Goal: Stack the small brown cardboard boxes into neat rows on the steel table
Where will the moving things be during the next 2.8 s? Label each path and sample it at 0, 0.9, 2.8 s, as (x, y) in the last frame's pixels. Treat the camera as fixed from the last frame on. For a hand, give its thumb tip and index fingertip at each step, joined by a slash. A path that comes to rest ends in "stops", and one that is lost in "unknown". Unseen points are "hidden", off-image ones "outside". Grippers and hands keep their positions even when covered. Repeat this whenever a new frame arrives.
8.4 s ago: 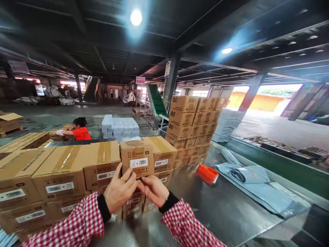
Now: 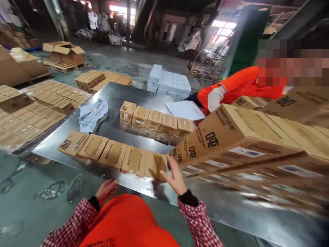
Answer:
left hand: (119, 181)/(117, 182) (102, 187)/(103, 182) (82, 169)/(81, 171)

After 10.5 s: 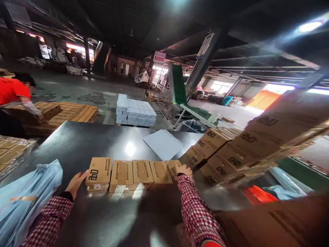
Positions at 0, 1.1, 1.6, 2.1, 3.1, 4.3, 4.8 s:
small brown cardboard box: (122, 173) outside outside outside hidden outside outside
small brown cardboard box: (142, 172) outside outside outside outside outside outside
small brown cardboard box: (160, 172) (131, 224) (131, 219) stops
small brown cardboard box: (175, 169) (149, 208) stops
right hand: (176, 162)/(185, 166) (119, 217)/(129, 199) outside outside outside outside unknown

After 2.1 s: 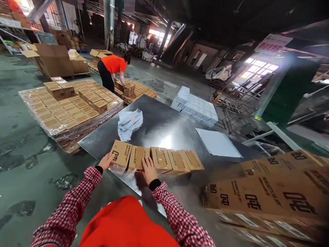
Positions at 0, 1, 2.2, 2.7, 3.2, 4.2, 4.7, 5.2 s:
small brown cardboard box: (139, 158) hidden (132, 155) stops
small brown cardboard box: (161, 159) (162, 157) (167, 163) (163, 157) (159, 158) (157, 157) stops
small brown cardboard box: (178, 161) (178, 161) (178, 161) (178, 161) (175, 162) (186, 182) (185, 171) (178, 164)
right hand: (144, 172)/(142, 159) (148, 171)/(148, 154) (174, 151)/(173, 156) unknown

